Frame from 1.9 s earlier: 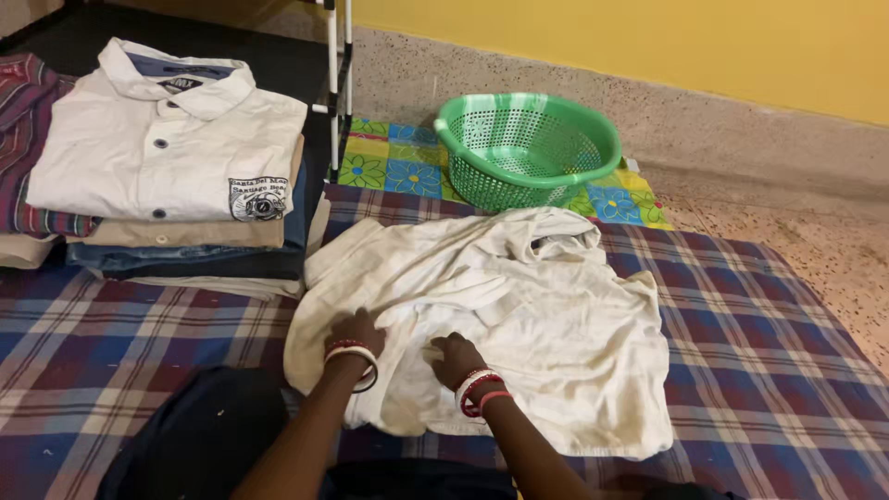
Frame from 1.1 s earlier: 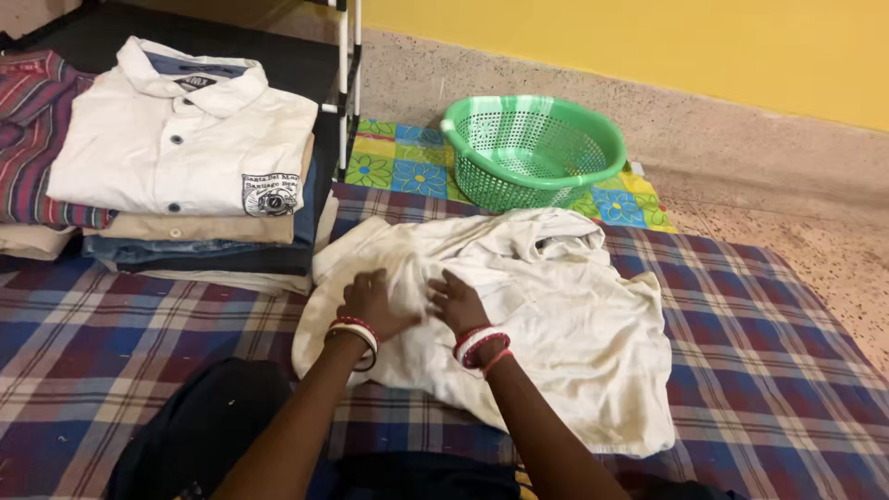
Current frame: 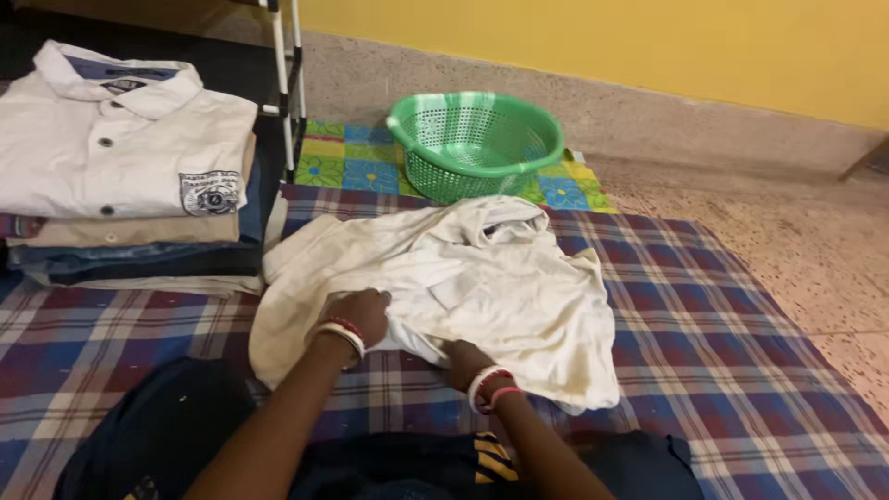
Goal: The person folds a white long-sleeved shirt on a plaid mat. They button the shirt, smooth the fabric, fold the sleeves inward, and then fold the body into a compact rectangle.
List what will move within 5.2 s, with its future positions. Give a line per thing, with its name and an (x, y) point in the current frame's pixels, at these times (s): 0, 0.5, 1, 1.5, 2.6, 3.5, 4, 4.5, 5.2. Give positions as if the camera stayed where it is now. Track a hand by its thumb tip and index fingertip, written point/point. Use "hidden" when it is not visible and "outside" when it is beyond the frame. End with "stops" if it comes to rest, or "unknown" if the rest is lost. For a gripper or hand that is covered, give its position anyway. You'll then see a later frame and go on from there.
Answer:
white long-sleeved shirt: (447, 299) (442, 305) (444, 300) (443, 285) (435, 291) (430, 298) (447, 295) (462, 290) (467, 307)
left hand: (380, 315)/(386, 306) (376, 367)/(393, 368) (395, 330)/(393, 322) (408, 277)/(403, 272) (517, 344)/(526, 337) (525, 363)/(534, 340) (481, 354)/(493, 336) (441, 348)/(449, 337) (435, 333)/(447, 326)
right hand: (433, 370)/(436, 353) (564, 374)/(561, 370) (591, 336)/(598, 333) (586, 303)/(589, 295) (619, 323)/(623, 330) (631, 368)/(634, 366) (591, 347)/(597, 324) (509, 364)/(504, 345) (485, 335)/(475, 329)

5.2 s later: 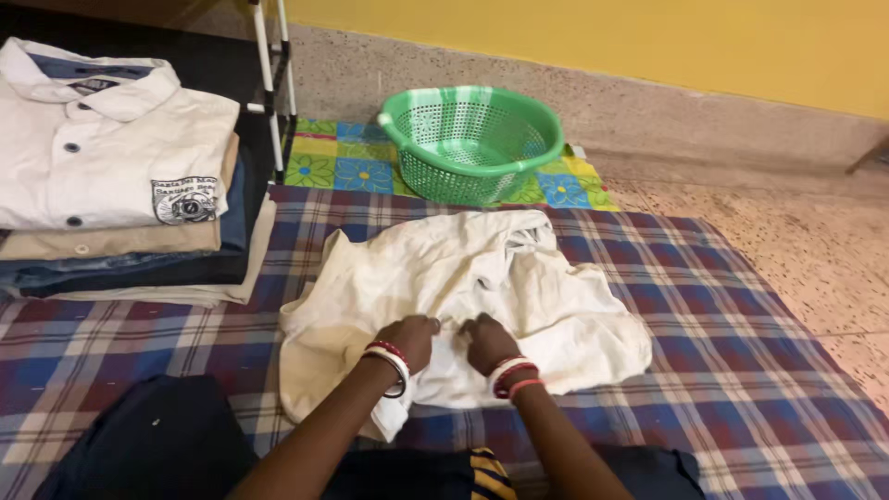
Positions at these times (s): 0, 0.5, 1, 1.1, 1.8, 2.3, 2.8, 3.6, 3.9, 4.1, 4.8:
white long-sleeved shirt: (456, 312) (446, 317) (457, 315) (458, 313) (455, 306) (442, 292) (433, 296) (433, 293) (426, 293) (430, 294) (434, 300)
left hand: (421, 341)/(434, 333) (371, 311)/(378, 301) (370, 266)/(376, 254) (367, 264)/(371, 246) (342, 246)/(339, 246) (321, 241)/(313, 220) (429, 258)/(430, 248) (443, 274)/(444, 252) (446, 274)/(446, 250) (446, 273)/(445, 253) (436, 258)/(437, 250)
right hand: (475, 340)/(464, 335) (432, 312)/(424, 310) (424, 272)/(421, 269) (427, 260)/(419, 252) (421, 234)/(425, 229) (378, 248)/(370, 234) (514, 268)/(507, 260) (493, 234)/(499, 228) (464, 215)/(470, 215) (454, 222)/(449, 207) (539, 295)/(537, 294)

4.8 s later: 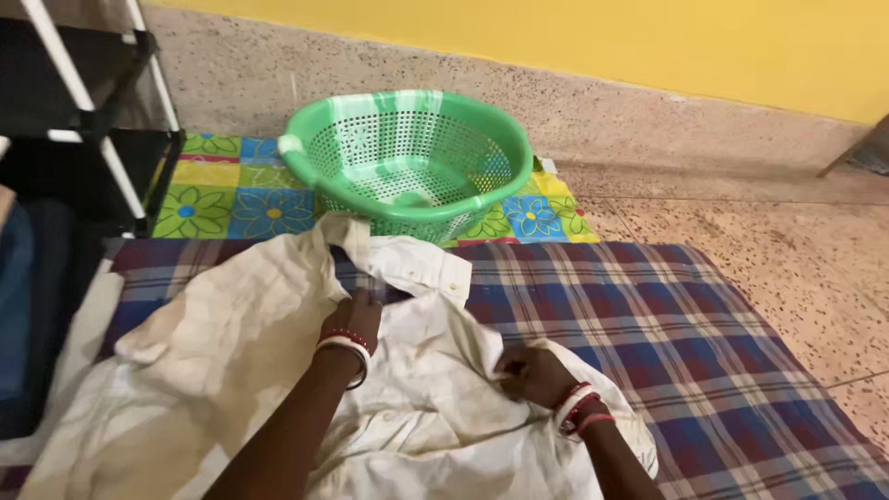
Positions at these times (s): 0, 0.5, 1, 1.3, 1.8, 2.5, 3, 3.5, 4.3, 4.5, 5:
white long-sleeved shirt: (361, 389) (356, 403) (355, 388) (352, 380) (344, 388) (346, 382) (356, 389) (382, 401) (354, 444) (350, 452) (374, 420)
left hand: (366, 326)/(370, 312) (342, 322)/(338, 310) (377, 283)/(370, 275) (394, 315)/(367, 271) (444, 370)/(442, 349) outside/(465, 480) outside (379, 472)/(387, 429) (222, 451)/(243, 424) (203, 484)/(218, 442) (171, 436)/(185, 422)
right hand: (504, 377)/(502, 372) (525, 360)/(526, 354) (579, 291)/(570, 295) (542, 288)/(552, 275) (551, 357)/(549, 347) (593, 417)/(596, 435) (599, 451)/(617, 445) (504, 454)/(522, 423) (315, 429)/(326, 420) (333, 371)/(340, 373) (408, 286)/(417, 287)

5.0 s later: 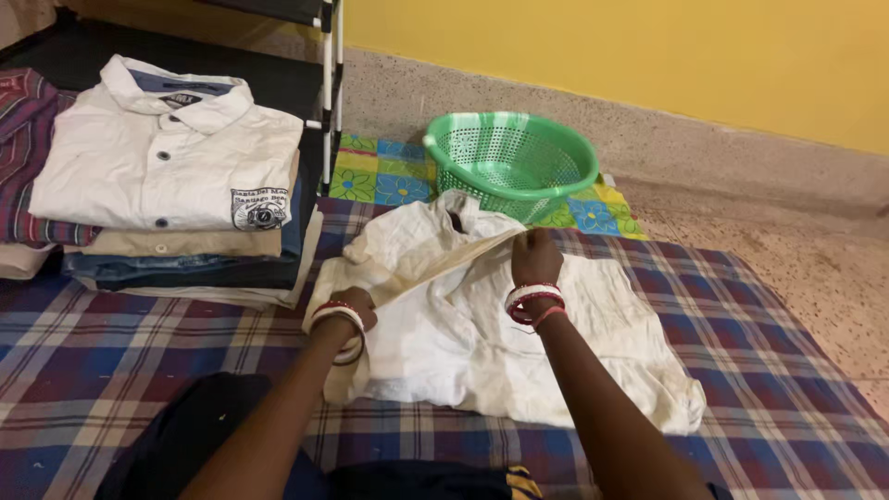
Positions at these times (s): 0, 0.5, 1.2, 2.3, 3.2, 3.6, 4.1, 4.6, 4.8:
white long-sleeved shirt: (493, 319) (494, 318) (487, 327) (492, 338) (489, 333) stops
left hand: (368, 314)/(369, 312) (378, 338)/(369, 312) (345, 388)/(334, 367) (402, 305)/(390, 288) (426, 271)/(424, 280) (423, 245)/(422, 244) (395, 231)/(405, 237) (396, 242)/(399, 213) (400, 251)/(392, 214)
right hand: (522, 233)/(525, 237) (466, 320)/(466, 308) (481, 397)/(466, 392) (455, 318)/(450, 324) (509, 274)/(507, 265) (498, 271)/(484, 273) (509, 247)/(505, 240) (515, 244)/(513, 241) (496, 249)/(496, 238)

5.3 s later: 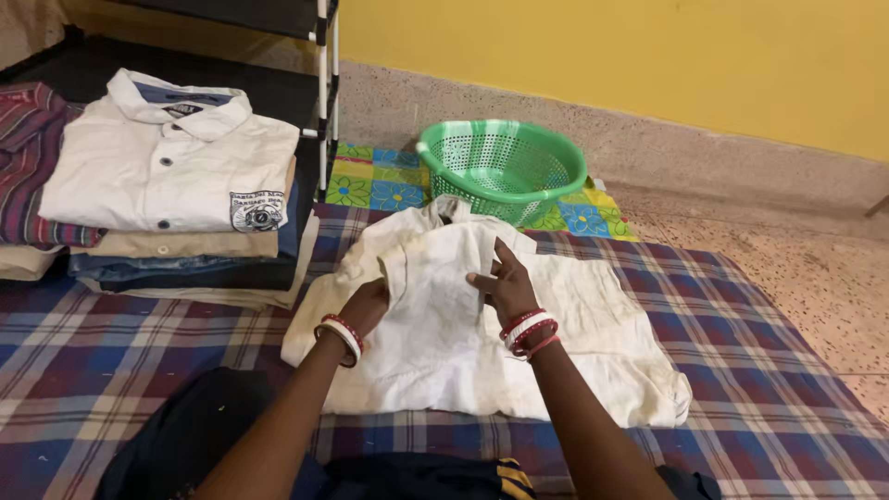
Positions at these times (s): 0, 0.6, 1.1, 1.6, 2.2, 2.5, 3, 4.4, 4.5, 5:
white long-sleeved shirt: (481, 326) (481, 328) (486, 326) (484, 333) (483, 329) (482, 328) (482, 333) (467, 329) (472, 330) (471, 347)
left hand: (397, 289)/(402, 287) (383, 250)/(406, 250) (390, 289)/(384, 274) (372, 343)/(368, 347) (397, 359)/(374, 349) (381, 327)/(369, 315) (400, 329)/(396, 303) (463, 271)/(461, 274) (463, 274)/(461, 276) (445, 294)/(444, 290)
right hand: (468, 277)/(479, 237) (454, 317)/(473, 289) (465, 308)/(468, 304) (480, 355)/(469, 339) (449, 358)/(470, 367) (446, 345)/(464, 337) (459, 338)/(473, 327) (519, 283)/(512, 270) (524, 286)/(520, 279) (570, 316)/(560, 313)

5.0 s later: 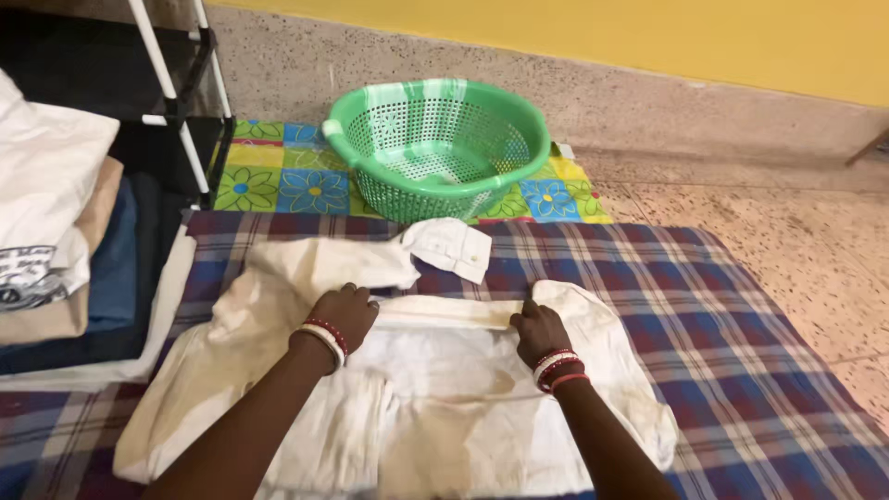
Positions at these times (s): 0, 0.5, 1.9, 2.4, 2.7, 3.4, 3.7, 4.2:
white long-sleeved shirt: (400, 382) (400, 389) (400, 395) (405, 407) (405, 407) (392, 415) (398, 426) (396, 419)
left hand: (361, 318)/(362, 311) (352, 361)/(352, 357) (423, 419)/(430, 404) (350, 417)/(340, 363) (341, 426)/(329, 378) (334, 351)/(315, 326) (364, 274)/(352, 294) (322, 259)/(317, 255)
right hand: (524, 329)/(513, 325) (553, 377)/(553, 378) (547, 400)/(554, 380) (417, 384)/(413, 364) (396, 346)/(406, 339) (411, 294)/(400, 294) (372, 318)/(372, 299) (448, 273)/(438, 276)

